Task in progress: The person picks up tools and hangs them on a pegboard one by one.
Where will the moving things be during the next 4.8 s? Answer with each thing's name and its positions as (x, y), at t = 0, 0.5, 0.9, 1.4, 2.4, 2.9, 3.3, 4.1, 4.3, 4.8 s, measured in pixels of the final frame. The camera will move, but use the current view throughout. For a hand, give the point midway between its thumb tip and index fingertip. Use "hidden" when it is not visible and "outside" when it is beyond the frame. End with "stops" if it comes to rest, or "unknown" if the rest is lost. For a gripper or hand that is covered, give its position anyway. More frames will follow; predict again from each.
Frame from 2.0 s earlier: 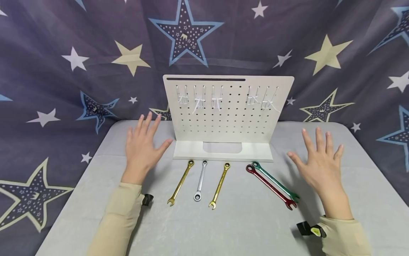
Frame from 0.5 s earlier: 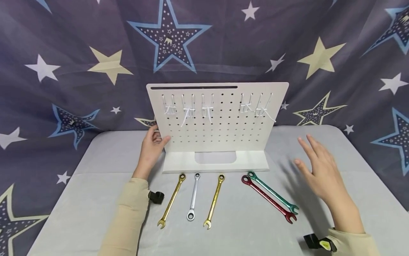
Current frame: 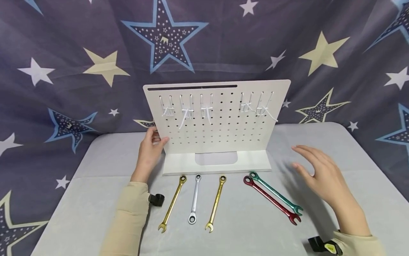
green wrench: (276, 193) (276, 193) (276, 193) (276, 193) (276, 192) (274, 189) (270, 184) (276, 162) (283, 155) (283, 147)
right hand: (287, 157) (276, 170) (268, 184) (271, 195) (269, 193) (266, 190) (265, 185) (273, 165) (278, 159) (277, 151)

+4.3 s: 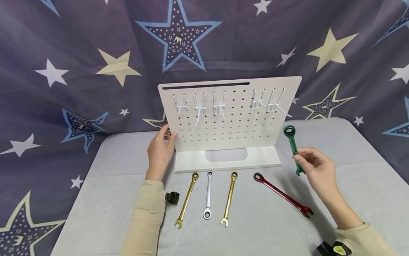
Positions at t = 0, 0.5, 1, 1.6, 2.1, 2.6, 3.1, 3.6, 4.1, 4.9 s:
green wrench: (295, 150) (295, 142) (291, 140) (283, 134) (279, 130) (274, 126) (272, 124) (269, 123) stops
right hand: (290, 154) (289, 146) (285, 142) (277, 135) (274, 132) (268, 129) (267, 126) (277, 135) (283, 156) (275, 180)

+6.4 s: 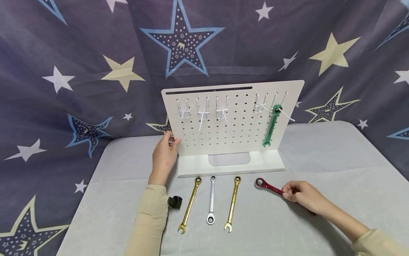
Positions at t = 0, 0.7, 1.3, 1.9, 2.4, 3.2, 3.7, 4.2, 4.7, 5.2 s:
red wrench: (286, 196) (287, 189) (282, 174) (278, 162) (279, 150) (275, 135) (270, 132) (263, 130) (258, 128) (256, 127)
right hand: (278, 194) (278, 188) (273, 174) (269, 162) (271, 149) (268, 133) (263, 130) (258, 129) (254, 129) (258, 134)

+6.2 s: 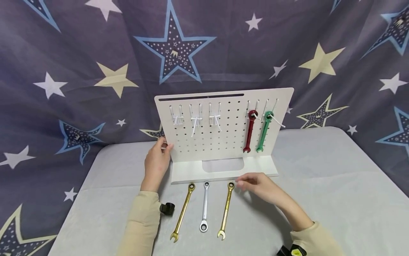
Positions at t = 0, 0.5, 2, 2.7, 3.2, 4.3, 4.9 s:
gold wrench: (226, 210) (226, 210) (227, 211) (242, 204) (240, 203) (235, 183) (233, 175)
right hand: (233, 181) (227, 198) (221, 201) (236, 204) (234, 202) (229, 185) (228, 176)

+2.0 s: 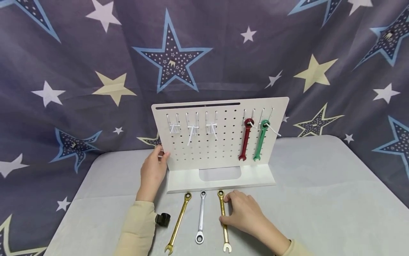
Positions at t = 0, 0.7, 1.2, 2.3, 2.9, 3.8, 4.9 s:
gold wrench: (224, 220) (239, 213) (238, 212) (232, 192) (230, 183) (233, 170) (224, 153)
right hand: (218, 210) (233, 213) (231, 211) (226, 193) (225, 184) (227, 171) (218, 153)

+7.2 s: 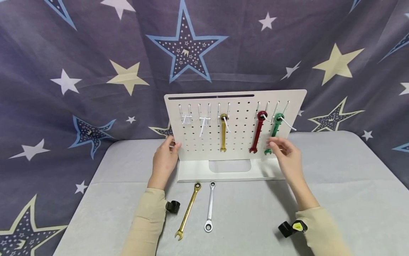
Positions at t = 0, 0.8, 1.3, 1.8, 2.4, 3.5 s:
gold wrench: (189, 210) (189, 210) (189, 210) (189, 210) (189, 210) (181, 203)
left hand: (176, 143) (175, 143) (175, 144) (169, 153) (189, 184) (184, 196)
right hand: (266, 141) (285, 131) (281, 133) stops

